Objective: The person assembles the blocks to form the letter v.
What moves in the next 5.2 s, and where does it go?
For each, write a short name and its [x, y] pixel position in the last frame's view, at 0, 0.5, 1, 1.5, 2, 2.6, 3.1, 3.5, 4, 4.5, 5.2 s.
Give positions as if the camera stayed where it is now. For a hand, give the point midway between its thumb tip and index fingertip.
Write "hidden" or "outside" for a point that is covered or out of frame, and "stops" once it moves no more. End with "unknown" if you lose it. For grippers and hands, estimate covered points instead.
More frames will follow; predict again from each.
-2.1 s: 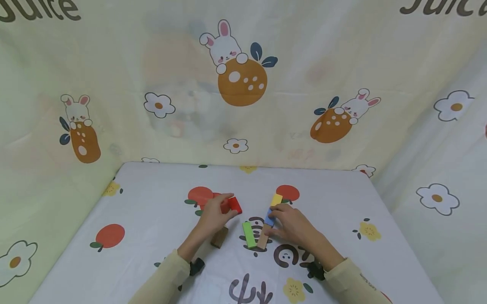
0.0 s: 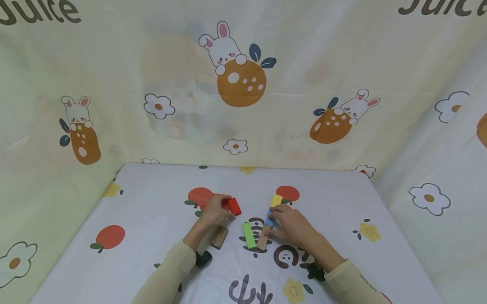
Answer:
red block: [234, 206] [236, 207] [240, 207] [243, 210] [244, 212] stops
left hand: [241, 205] [243, 204] [247, 206] [250, 208] [251, 210] [251, 210] [251, 211] [250, 212] [251, 212] [250, 212] [251, 206]

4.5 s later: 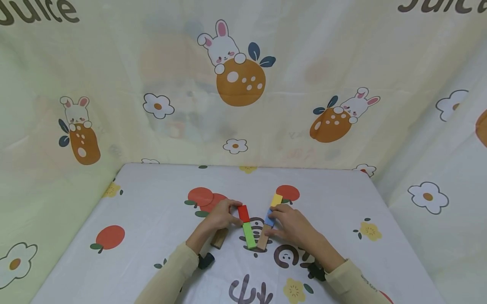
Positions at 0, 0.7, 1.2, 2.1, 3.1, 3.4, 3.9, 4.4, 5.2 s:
dark brown wooden block: [219, 238] [219, 238] [219, 238] [220, 237] [220, 237] [220, 235] [222, 229] [222, 212] [230, 200]
left hand: [251, 212] [251, 205] [248, 216] [228, 233] [228, 233] [227, 232] [229, 225] [230, 210] [237, 197]

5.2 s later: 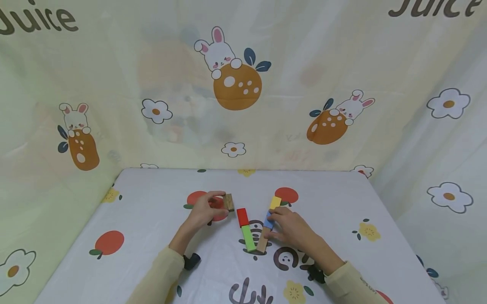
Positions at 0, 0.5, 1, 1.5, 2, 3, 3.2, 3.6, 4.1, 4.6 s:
dark brown wooden block: [229, 203] [232, 199] [238, 199] stops
left hand: [236, 200] [239, 197] [245, 196] stops

